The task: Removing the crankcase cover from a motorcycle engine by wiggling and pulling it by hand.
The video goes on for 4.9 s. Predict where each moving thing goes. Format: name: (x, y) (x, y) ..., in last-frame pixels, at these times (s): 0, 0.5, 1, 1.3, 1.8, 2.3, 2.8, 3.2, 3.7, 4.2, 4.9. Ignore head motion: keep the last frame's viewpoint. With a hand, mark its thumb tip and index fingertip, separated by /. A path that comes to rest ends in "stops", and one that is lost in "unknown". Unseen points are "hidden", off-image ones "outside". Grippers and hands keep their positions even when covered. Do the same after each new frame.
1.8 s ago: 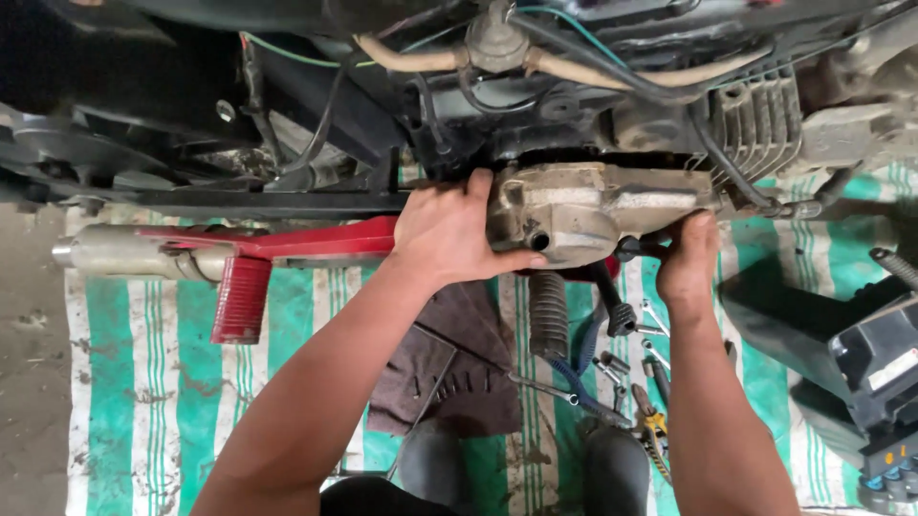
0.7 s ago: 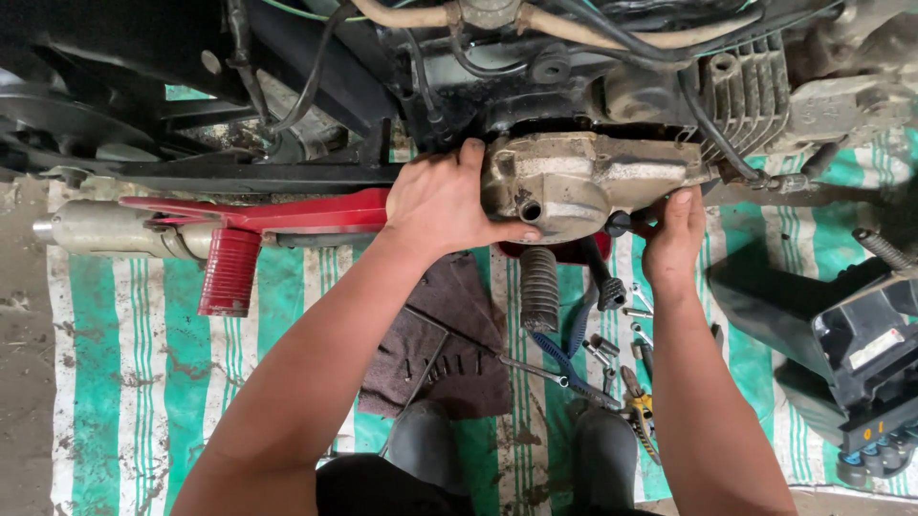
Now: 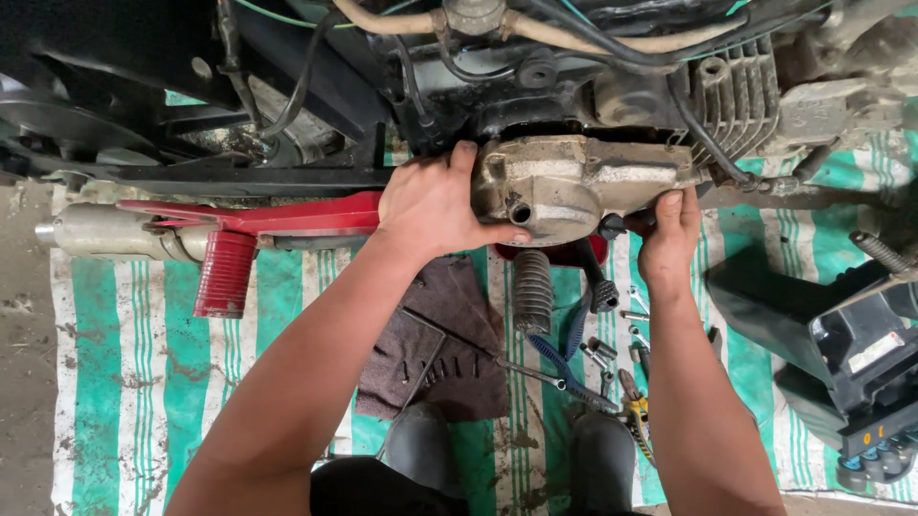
left hand: (520, 241)/(468, 151) (517, 240)/(465, 148) (516, 237)/(464, 147) (513, 239)/(465, 143) (515, 234)/(465, 141) (520, 231)/(470, 142) (522, 227)/(472, 141) (521, 224)/(468, 142) (476, 247)/(447, 216) (557, 206)/(482, 127) (531, 232)/(472, 137)
right hand: (678, 188)/(683, 166) (675, 187)/(682, 164) (672, 189)/(679, 168) (674, 184)/(679, 161) (675, 182)/(677, 158) (676, 177)/(678, 156) (682, 178)/(674, 159) (674, 180)/(666, 168) (689, 169)/(671, 163) (688, 166)/(669, 163) (682, 185)/(657, 154)

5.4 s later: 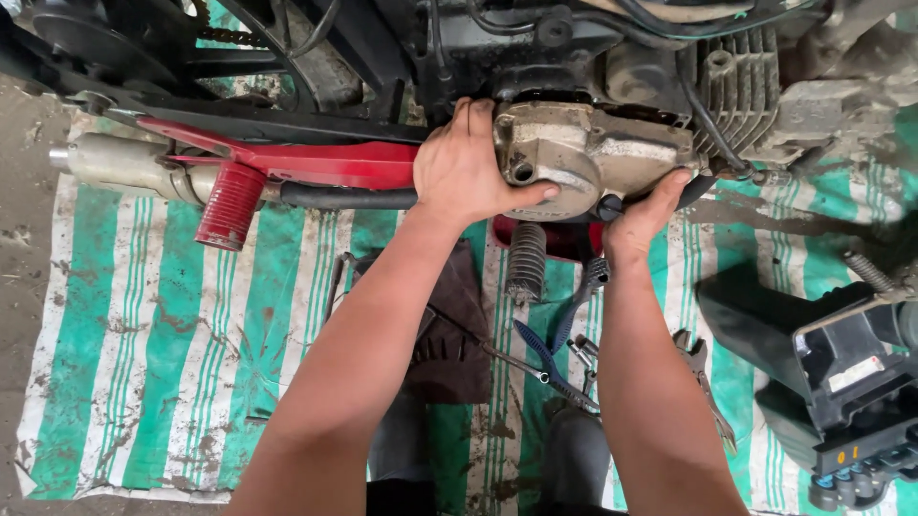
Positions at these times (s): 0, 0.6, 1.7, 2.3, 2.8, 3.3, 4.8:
left hand: (546, 197)/(486, 107) (553, 186)/(477, 112) stops
right hand: (680, 154)/(681, 144) (690, 174)/(664, 143) (695, 173)/(663, 140) (695, 163)/(661, 134) (697, 136)/(684, 138) (695, 165)/(663, 134) (694, 165)/(661, 130)

